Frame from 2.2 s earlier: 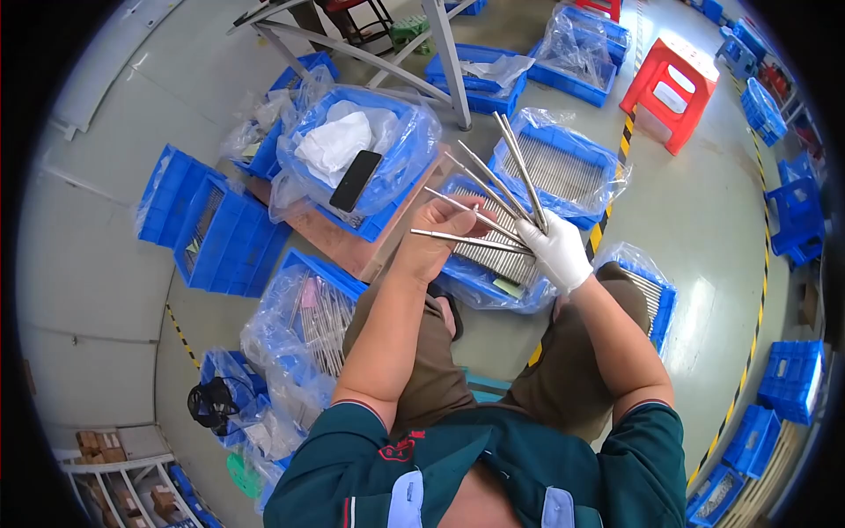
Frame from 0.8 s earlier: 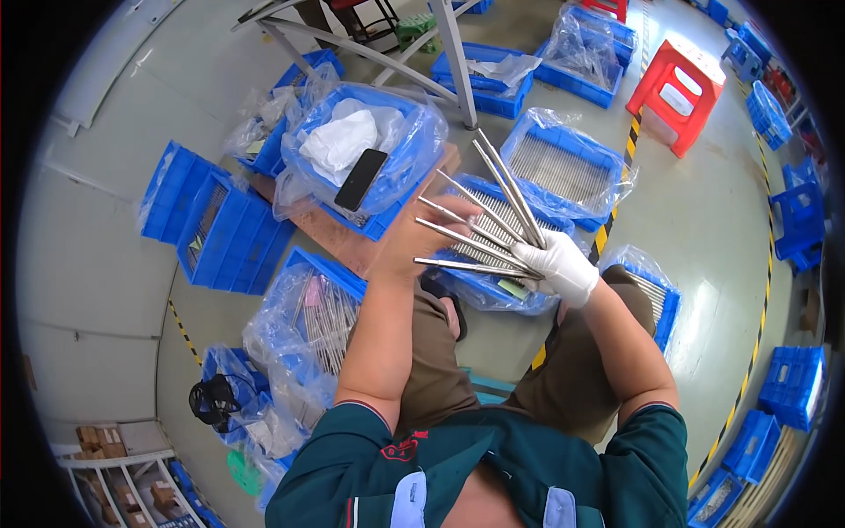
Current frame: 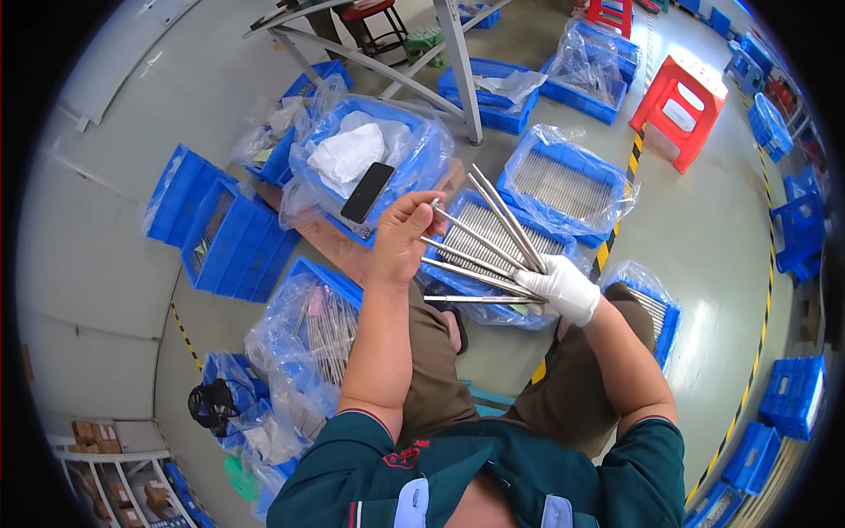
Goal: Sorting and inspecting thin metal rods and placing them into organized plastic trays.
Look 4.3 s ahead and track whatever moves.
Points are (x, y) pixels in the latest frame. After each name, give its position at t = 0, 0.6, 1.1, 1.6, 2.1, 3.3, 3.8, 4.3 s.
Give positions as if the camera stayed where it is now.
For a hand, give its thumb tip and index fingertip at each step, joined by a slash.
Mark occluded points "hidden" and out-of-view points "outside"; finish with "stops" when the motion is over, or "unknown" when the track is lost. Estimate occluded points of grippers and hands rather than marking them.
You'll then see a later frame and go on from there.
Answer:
bunch of thin metal rods: (494, 256) (491, 258) (484, 278) (486, 273) (496, 254) (500, 247) (502, 253) (565, 188)
small round metal ring gauge: (436, 205) (476, 235) (441, 203) (483, 231) (414, 191) (487, 225) (421, 189) (518, 243)
left hand: (422, 205)/(439, 195) (472, 248)/(486, 224) (428, 200)/(447, 194) (474, 238)/(491, 220) (406, 187)/(418, 188) (482, 221)/(491, 226) (413, 180)/(425, 188) (507, 232)/(529, 239)
right hand: (514, 276)/(520, 288) (513, 271)/(515, 291) (506, 295)/(518, 313) (512, 288)/(521, 310) (518, 274)/(533, 273) (515, 265)/(533, 267) (520, 270)/(534, 275) (531, 225)/(534, 236)

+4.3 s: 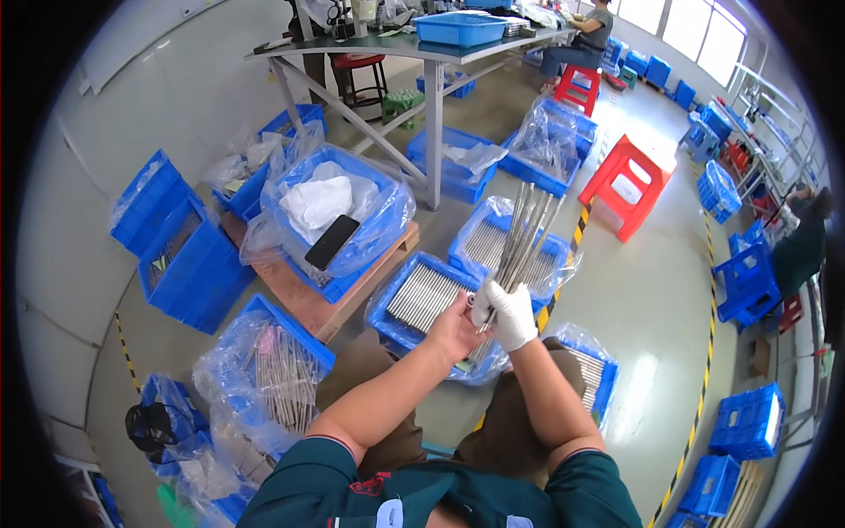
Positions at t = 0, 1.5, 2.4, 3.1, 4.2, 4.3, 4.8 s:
bunch of thin metal rods: (518, 253) (426, 326) (484, 271) (481, 271) (468, 283) stops
small round metal ring gauge: (470, 301) hidden (411, 251) (416, 259) (409, 254) (411, 255) (447, 278)
left hand: (461, 290)/(480, 297) (420, 254)/(418, 258) (402, 242)/(423, 246) (411, 257)/(422, 250) (403, 251)/(415, 250) (405, 251)/(417, 248) (446, 285)/(450, 273)
right hand: (486, 283)/(487, 293) (442, 349)/(439, 372) (491, 302)/(491, 304) (491, 298)/(495, 298) (483, 303)/(490, 302) (483, 303)/(489, 303) (476, 305)/(477, 297)

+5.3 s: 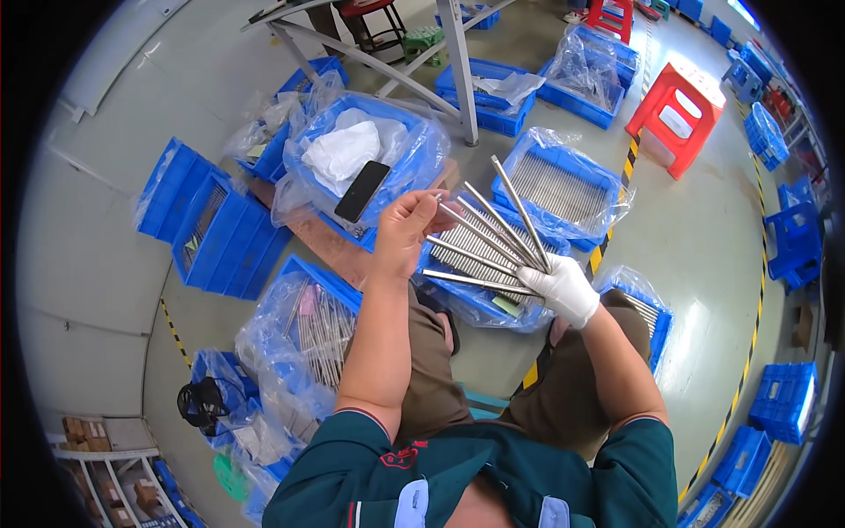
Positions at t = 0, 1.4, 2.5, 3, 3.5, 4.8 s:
bunch of thin metal rods: (499, 248) (498, 252) (492, 255) (485, 274) (478, 274) (484, 297)
small round metal ring gauge: (438, 199) (424, 199) (488, 240) (443, 205) (480, 243) (393, 182)
left hand: (429, 198)/(445, 194) (408, 193)/(432, 193) (484, 247)/(495, 231) (433, 204)/(450, 199) (474, 248)/(485, 234) (388, 180)/(405, 179)
right hand: (520, 270)/(514, 270) (519, 273)/(518, 285) (519, 267)/(517, 279) (507, 288)/(514, 306) (508, 285)/(505, 306) (509, 307)/(510, 328)

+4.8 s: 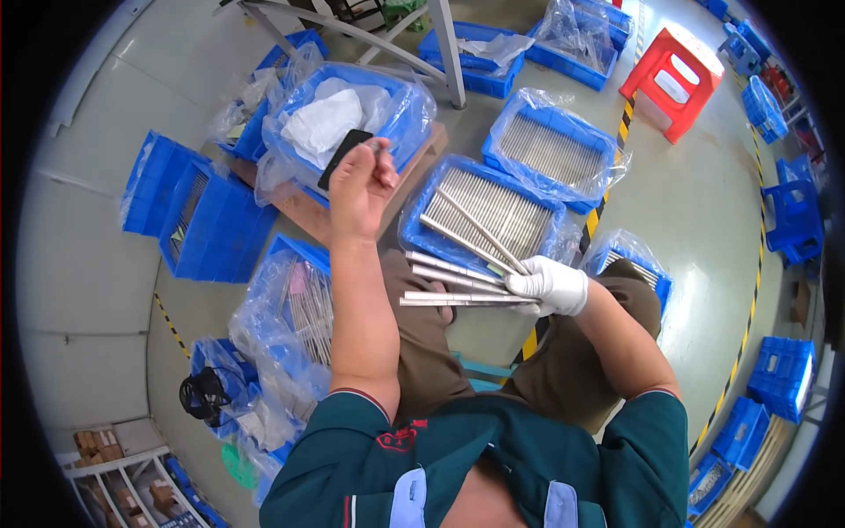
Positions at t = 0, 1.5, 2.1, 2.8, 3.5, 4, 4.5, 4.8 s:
bunch of thin metal rods: (478, 267) (526, 237) (534, 226) hidden hidden hidden hidden hidden
small round metal ring gauge: (374, 149) (396, 169) (399, 168) (420, 163) (415, 153) (417, 147) stops
left hand: (368, 148)/(387, 146) (374, 161)/(413, 162) (373, 162)/(412, 162) (399, 153)/(430, 163) (399, 144)/(424, 156) (398, 138)/(425, 151) stops
right hand: (505, 277)/(507, 299) (519, 249)/(525, 254) (523, 233)/(535, 235) (570, 168)/(575, 169) (582, 187)/(590, 193) (582, 187)/(588, 191) (585, 187)/(591, 192) (593, 188)/(592, 192)

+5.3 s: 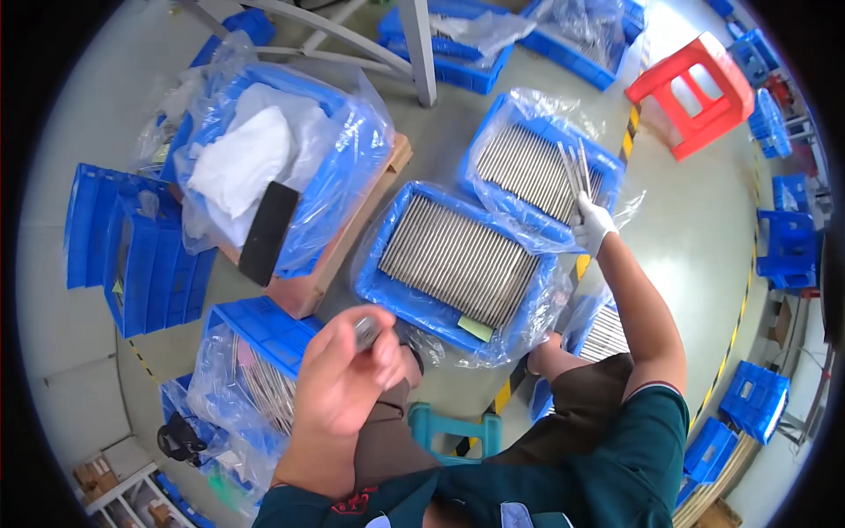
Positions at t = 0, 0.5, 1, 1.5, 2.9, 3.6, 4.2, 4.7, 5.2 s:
small round metal ring gauge: (364, 331) (372, 324) (363, 350) (456, 374) (454, 391) (355, 357) (444, 399) (333, 363) (420, 368)
bunch of thin metal rods: (578, 177) (620, 316) (510, 334) (512, 339) (502, 375) (479, 395) (480, 401) (475, 353) (480, 351)
left hand: (333, 322)/(386, 317) (347, 322)/(388, 309) (339, 355)/(382, 328) (450, 387)/(464, 357) (448, 407)/(456, 367) (333, 369)/(365, 340) (433, 415)/(449, 381) (313, 374)/(336, 348) (407, 376)/(423, 357)
right hand: (579, 192)/(579, 215) (586, 377)/(586, 386) (534, 381)/(548, 372) (526, 385)/(535, 376) (511, 411)/(506, 399) (503, 423)/(497, 413) (504, 431)/(496, 424) (506, 389)/(514, 381) (504, 383)/(519, 376)

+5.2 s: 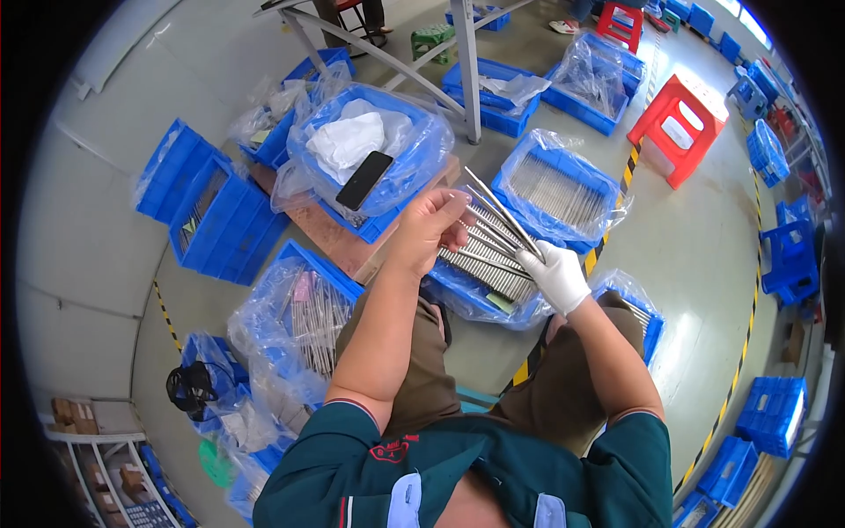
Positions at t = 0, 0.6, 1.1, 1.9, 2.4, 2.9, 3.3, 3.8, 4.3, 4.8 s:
small round metal ring gauge: (467, 201) (470, 206) (471, 207) hidden hidden (462, 207) (473, 214) (470, 220) (483, 247) (491, 244)
bunch of thin metal rods: (502, 232) (505, 231) (508, 229) (500, 247) (500, 251) (500, 258) (498, 258) (489, 261) (484, 269) (485, 268)
left hand: (461, 197)/(469, 201) (469, 199)/(473, 201) (474, 200)/(479, 202) (478, 249)/(474, 232) (483, 248)/(477, 234) (459, 212)/(464, 200) (473, 226)/(481, 205) (465, 235)/(471, 207) (477, 256)/(485, 234) (488, 253)/(492, 233)
right hand: (518, 254)/(530, 263) (529, 247)/(547, 253) (531, 247)/(552, 253) (526, 260)/(543, 259) (525, 262)/(538, 260) (525, 268)/(522, 286) (526, 263)/(521, 295) (519, 275)/(519, 296) (513, 274)/(517, 304) (514, 275)/(512, 302)

